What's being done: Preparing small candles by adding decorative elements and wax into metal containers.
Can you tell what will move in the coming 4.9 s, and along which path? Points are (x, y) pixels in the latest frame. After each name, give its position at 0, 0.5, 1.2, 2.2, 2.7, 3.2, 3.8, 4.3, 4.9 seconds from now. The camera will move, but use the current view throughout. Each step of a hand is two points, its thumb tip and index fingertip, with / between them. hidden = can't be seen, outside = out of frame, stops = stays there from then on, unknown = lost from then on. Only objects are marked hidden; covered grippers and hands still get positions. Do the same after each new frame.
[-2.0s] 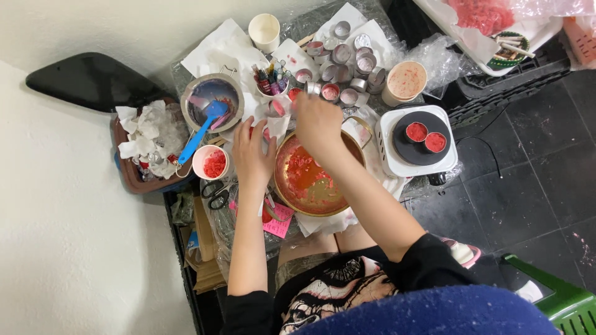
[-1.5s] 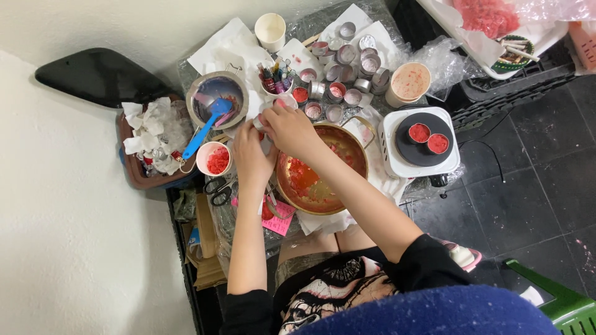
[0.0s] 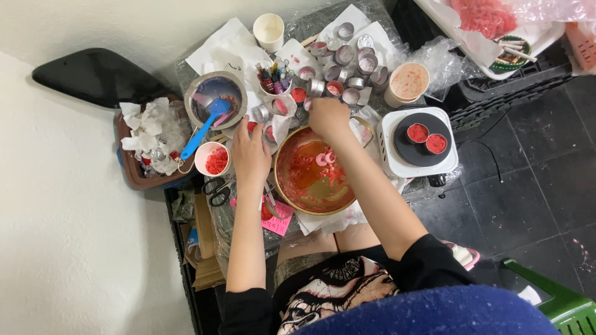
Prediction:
metal tealight tin with red wax: hidden hidden hidden (222, 180) (240, 177) (289, 157) (294, 161) (295, 166) (297, 172)
metal tealight tin with red wax: (298, 95) (298, 95) (284, 95) (278, 124) stops
thin metal pick tool: hidden hidden hidden (246, 174) hidden hidden (307, 159) (307, 163) (306, 165)
left hand: (263, 142)/(260, 124) (267, 136)/(255, 123) (264, 139)/(249, 119) (224, 190)/(214, 173) (231, 187)/(232, 165) (293, 168)/(282, 146) (281, 163)/(292, 151) (287, 165)/(291, 154) (289, 166)/(299, 163)
right hand: (315, 113)/(318, 112) (307, 109)/(305, 107) (283, 105)/(286, 84) (259, 170)/(258, 166) (252, 168)/(250, 163) (330, 143)/(327, 143) (315, 163)/(313, 154) (315, 168)/(312, 162) (314, 169)/(310, 165)

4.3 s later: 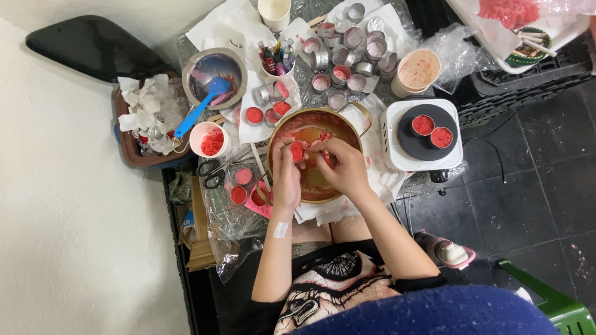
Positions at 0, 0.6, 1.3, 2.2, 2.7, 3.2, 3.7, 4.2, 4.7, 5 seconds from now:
metal tealight tin with red wax: (296, 152) (298, 158) (292, 156) (295, 165) (295, 161) (296, 160) (294, 155) (293, 154) (297, 155) (298, 155)
left hand: (288, 150)/(292, 139) (290, 152)/(300, 149) (281, 154)/(296, 149) (285, 158)/(300, 157) (284, 159)/(299, 151) (287, 160)/(297, 147) (290, 158)/(290, 140) (296, 160)/(287, 146) (299, 160)/(294, 143) (301, 161)/(296, 144)

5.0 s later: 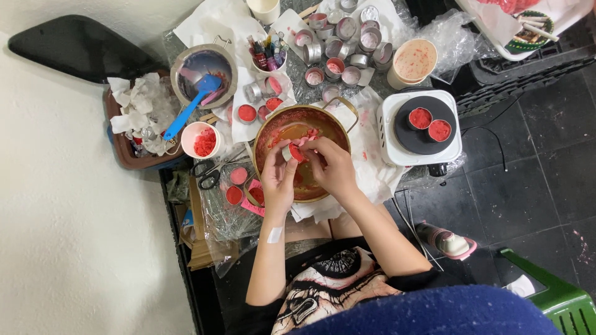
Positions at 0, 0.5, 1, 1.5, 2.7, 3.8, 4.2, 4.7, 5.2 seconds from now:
metal tealight tin with red wax: (292, 153) (294, 153) (286, 150) (283, 154) (290, 166) (288, 167) (289, 166) (291, 166) (294, 167)
left hand: (295, 159)/(289, 141) (293, 160)/(287, 141) (278, 156)/(275, 135) (270, 156)/(276, 136) (271, 158)/(293, 155) (268, 151)/(295, 163) (274, 153)/(296, 161) (278, 157)/(292, 162) (282, 154)/(295, 167)

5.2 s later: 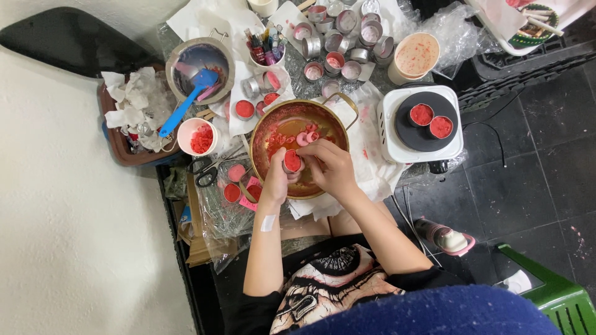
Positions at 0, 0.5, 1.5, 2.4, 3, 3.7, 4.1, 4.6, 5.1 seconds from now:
metal tealight tin with red wax: (292, 162) (293, 164) (293, 137) (291, 146) (297, 149) (283, 138) (287, 143) (293, 149) (297, 153)
thin metal pick tool: (297, 153) (295, 151) (304, 143) (303, 143) (305, 142) (299, 135) (300, 141) stops
left hand: (281, 148)/(294, 162) (286, 147)/(295, 169) (294, 149)/(282, 137) (301, 154)/(285, 134) (307, 158)/(297, 134) (288, 148)/(276, 124) (291, 153)/(280, 132) (282, 151)/(293, 136) (280, 150)/(300, 149)
right hand: (307, 157)/(302, 151) (306, 154)/(301, 148) (312, 149)/(310, 143) (311, 148)/(307, 141) (313, 147)/(308, 142) (313, 146)/(304, 133) (310, 147)/(305, 140) (310, 147)/(304, 141) (313, 150)/(305, 145)

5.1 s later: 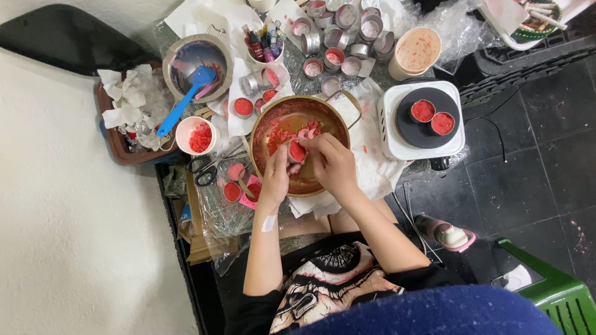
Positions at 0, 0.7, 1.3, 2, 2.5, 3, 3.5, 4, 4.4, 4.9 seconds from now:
metal tealight tin with red wax: (296, 151) (288, 148) (291, 146) (293, 146) (296, 147) (300, 149) (300, 149) (249, 160) (253, 162) (289, 142)
left hand: (279, 148)/(300, 146) (272, 146)/(286, 126) (280, 152)/(290, 133) (301, 157)/(284, 136) (304, 160)/(289, 141) (306, 163)/(294, 140) (304, 163)/(294, 141) (265, 167)/(245, 148) (240, 166)/(252, 148) (274, 143)/(284, 129)
right hand: (312, 149)/(305, 144) (310, 149)/(301, 139) (309, 148)/(308, 140) (309, 146)/(308, 140) (312, 145)/(307, 140) (320, 148)/(311, 142) (316, 145)/(313, 140) (326, 148)/(314, 132) (323, 148)/(315, 139) (324, 149)/(313, 130)

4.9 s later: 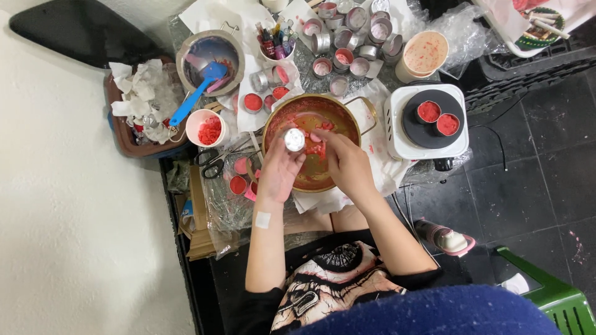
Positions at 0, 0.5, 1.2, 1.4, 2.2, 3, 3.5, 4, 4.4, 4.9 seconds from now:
metal tealight tin with red wax: (294, 140) (306, 134) (310, 138) (310, 138) (307, 144) (304, 143) (306, 150) (306, 148) (302, 147) (307, 153)
left hand: (279, 141)/(289, 128) (297, 141)/(296, 123) (310, 148)/(304, 128) (309, 149)/(303, 130) (308, 152)/(298, 136) (311, 154)/(301, 129) (310, 161)/(304, 137) (309, 158)/(304, 130) (304, 155)/(298, 127) (304, 160)/(308, 139)
right hand: (328, 147)/(318, 129) (328, 144)/(327, 135) (322, 149)/(326, 143) (325, 146)/(328, 141) (325, 147)/(327, 143) (327, 147)/(323, 139) (326, 148)/(321, 142) (328, 148)/(321, 136) (330, 150)/(324, 138) (328, 152)/(317, 144)

